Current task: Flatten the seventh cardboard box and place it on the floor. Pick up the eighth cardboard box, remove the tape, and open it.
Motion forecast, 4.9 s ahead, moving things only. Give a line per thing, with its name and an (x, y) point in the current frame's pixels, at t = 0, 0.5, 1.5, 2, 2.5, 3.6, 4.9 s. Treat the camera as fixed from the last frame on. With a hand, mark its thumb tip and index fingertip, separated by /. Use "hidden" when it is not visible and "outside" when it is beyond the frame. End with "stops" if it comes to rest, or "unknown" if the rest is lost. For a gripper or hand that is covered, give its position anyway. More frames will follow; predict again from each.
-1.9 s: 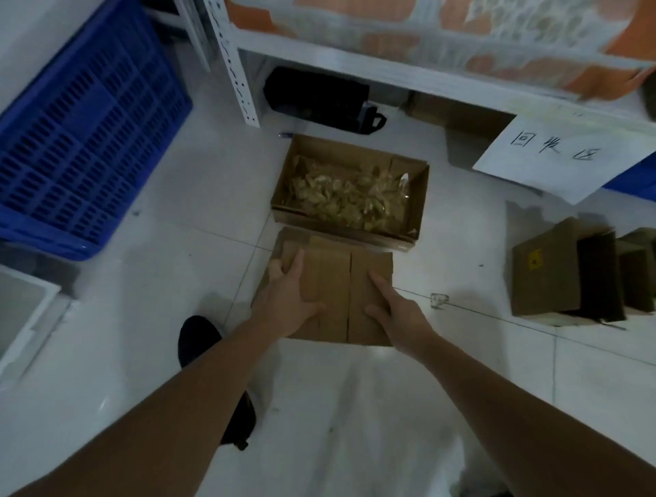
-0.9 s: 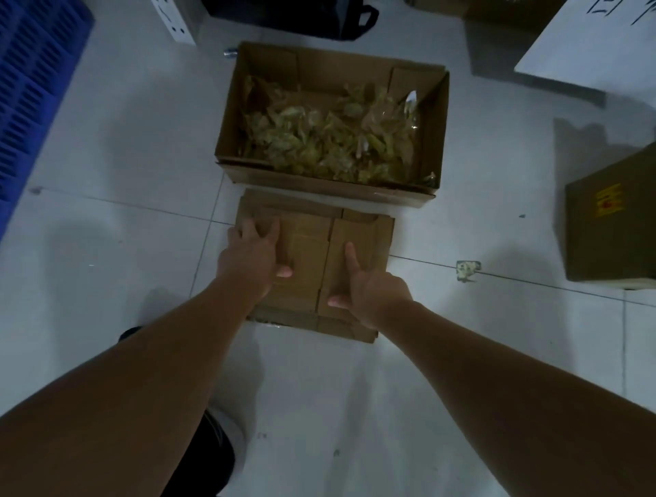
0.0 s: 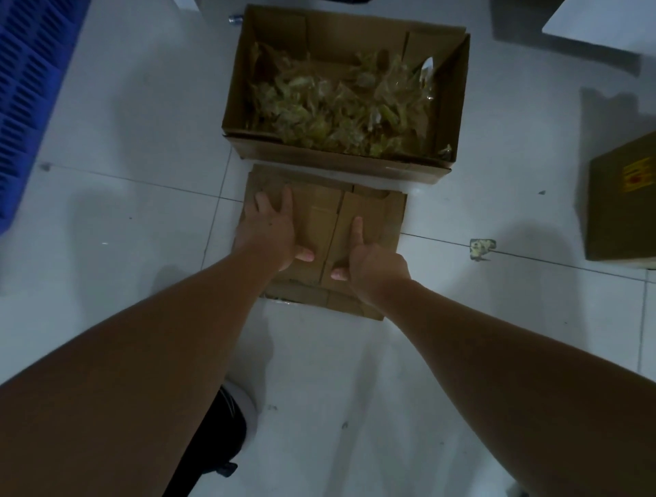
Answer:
small flattened cardboard box: (320, 241) (318, 232) (306, 224) stops
cardboard box with yellow sticker: (627, 205) (627, 205) (627, 205) (597, 246) outside hidden outside
left hand: (316, 257)/(285, 183) (321, 251)/(279, 193) outside outside unknown
right hand: (335, 273)/(362, 214) (348, 266)/(364, 210) outside outside unknown

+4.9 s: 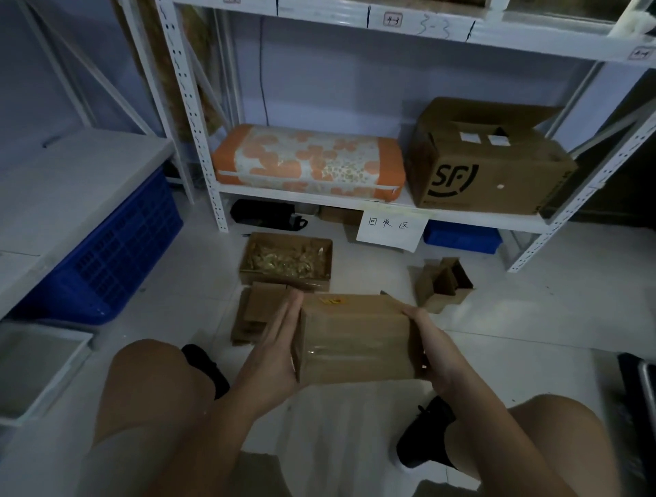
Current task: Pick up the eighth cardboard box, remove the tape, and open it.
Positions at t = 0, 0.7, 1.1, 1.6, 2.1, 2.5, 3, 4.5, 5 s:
cardboard box with yellow sticker: (357, 340) (351, 351) (335, 337) (350, 358) (349, 367) (346, 366) (348, 350) (356, 360) (349, 358)
strip of clear tape: (357, 350) (351, 294) (331, 296) (351, 320) (351, 328) (348, 328) (345, 314) (361, 329) (356, 318)
left hand: (330, 373)/(296, 290) (328, 357)/(297, 305) (340, 342)/(287, 309) (339, 349)/(313, 312) (343, 351)/(328, 313) (336, 345)/(329, 316) (360, 363)/(333, 311) (376, 379)/(343, 306) (366, 369)/(324, 298)
right hand: (406, 304)/(396, 320) (399, 326)/(409, 308) (319, 377)/(349, 310) (354, 368)/(372, 312) (351, 371)/(380, 307) (348, 373)/(379, 307) (340, 359)/(395, 283) (350, 352)/(368, 304) (352, 340)/(352, 347)

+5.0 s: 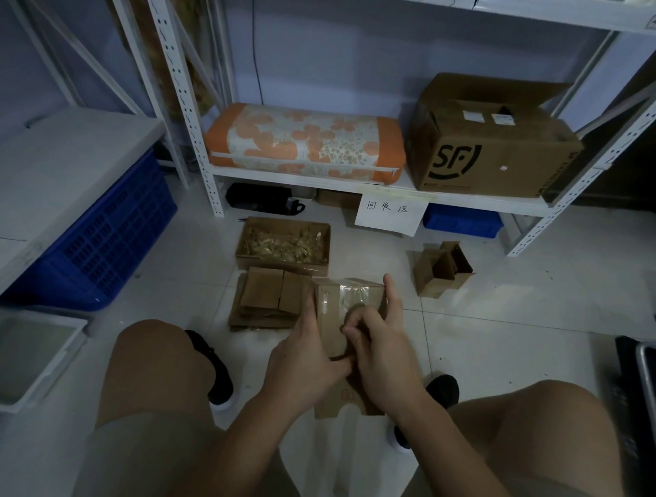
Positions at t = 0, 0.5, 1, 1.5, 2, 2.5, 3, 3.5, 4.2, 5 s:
cardboard box with yellow sticker: (346, 343) (339, 332) (333, 337) (333, 350) (332, 348) (349, 339) (350, 334) (349, 335) (357, 339) (360, 346)
strip of clear tape: (354, 302) (349, 302) (351, 310) (346, 312) (347, 313) (364, 314) (361, 315) (360, 317) (361, 323) (377, 325)
left hand: (364, 355)/(321, 283) (370, 357)/(305, 279) (368, 363)/(327, 289) (349, 355)/(329, 296) (365, 365)/(329, 297) (367, 376)/(338, 306) (361, 375)/(334, 306) (353, 379)/(336, 314) (355, 386)/(341, 323) (354, 395)/(346, 328)
right hand: (349, 325)/(350, 333) (374, 311)/(371, 319) (370, 317)/(373, 328) (333, 353)/(337, 340) (350, 328)/(347, 328) (360, 329)/(359, 337) (345, 336)/(341, 324) (340, 330)/(340, 338) (344, 338)/(340, 335) (378, 327)/(382, 338)

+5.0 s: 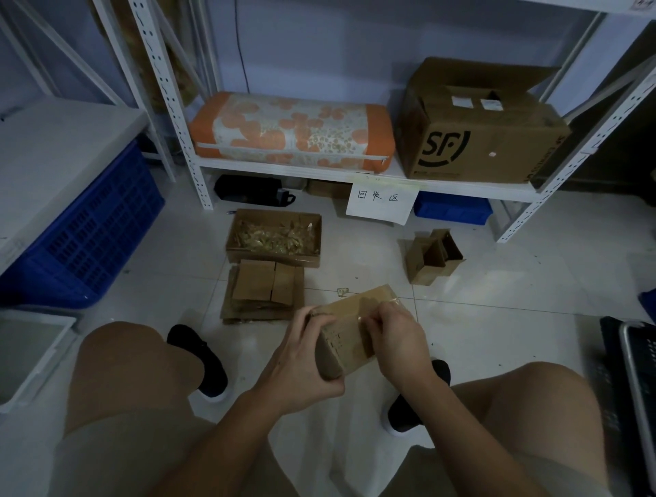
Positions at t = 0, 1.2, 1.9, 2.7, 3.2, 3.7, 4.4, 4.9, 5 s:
cardboard box with yellow sticker: (351, 333) (358, 336) (340, 332) (341, 340) (329, 336) (339, 333) (327, 313) (292, 254) (289, 251)
strip of clear tape: (367, 313) (399, 314) (365, 312) (371, 306) (339, 323) (364, 314) (355, 283) (310, 238) (308, 236)
left hand: (345, 381)/(335, 316) (340, 381)/(328, 314) (332, 384)/(308, 309) (344, 383)/(308, 314) (357, 360)/(316, 304) (342, 375)/(313, 310) (334, 352)/(301, 291) (294, 280)/(271, 244) (294, 271)/(270, 242)
right hand: (368, 314)/(372, 325) (402, 311)/(407, 312) (362, 321)/(369, 303) (372, 313)/(373, 308) (338, 333)/(344, 304) (366, 316)/(368, 321) (356, 290)/(353, 282) (308, 243)/(311, 238) (311, 240)/(309, 233)

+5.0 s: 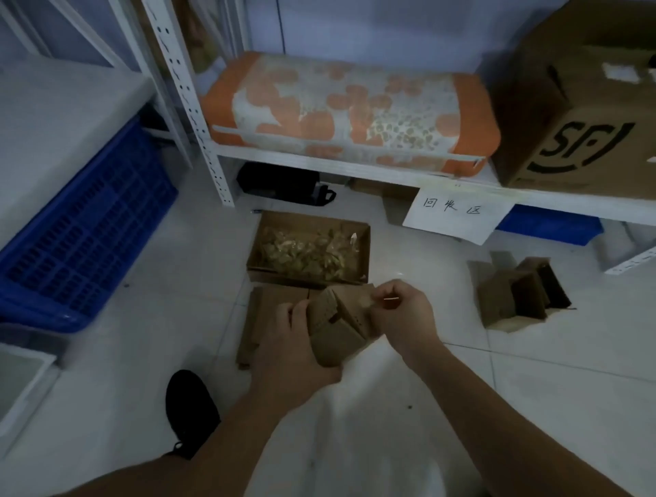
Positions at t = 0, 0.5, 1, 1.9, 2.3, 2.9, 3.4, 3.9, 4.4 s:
cardboard box with yellow sticker: (338, 326) (325, 337) (333, 339) (460, 445) outside outside outside outside outside
strip of clear tape: (369, 301) (353, 254) (343, 250) hidden hidden hidden hidden hidden hidden
left hand: (346, 369)/(308, 304) (340, 328)/(301, 300) (342, 339)/(308, 314) outside/(462, 370) outside outside outside/(510, 481) outside/(561, 483) outside
right hand: (373, 307)/(372, 299) (356, 252)/(358, 247) (353, 247)/(345, 242) outside/(464, 365) outside/(631, 476) outside outside unknown

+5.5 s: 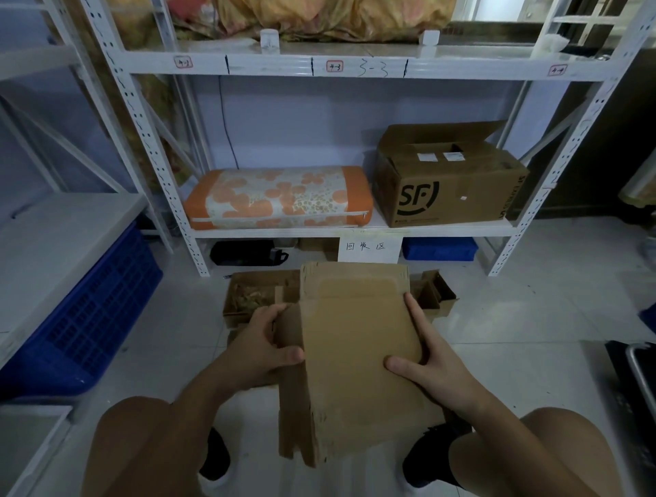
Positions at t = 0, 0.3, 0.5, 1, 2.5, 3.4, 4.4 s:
cardboard box with yellow sticker: (357, 361) (358, 377) (358, 379) (353, 345) (351, 343) (344, 357) (286, 356)
left hand: (307, 358)/(296, 306) (294, 398)/(308, 345) (306, 386)/(310, 319) (309, 327)/(271, 277) (318, 395)/(303, 318) (301, 355)/(280, 300) (255, 365)/(243, 336)
right hand: (386, 362)/(407, 292) (387, 378)/(396, 300) (388, 379)/(399, 301) (385, 361)/(413, 301) (406, 378)/(396, 302) (395, 373)/(408, 305) (316, 353)/(324, 322)

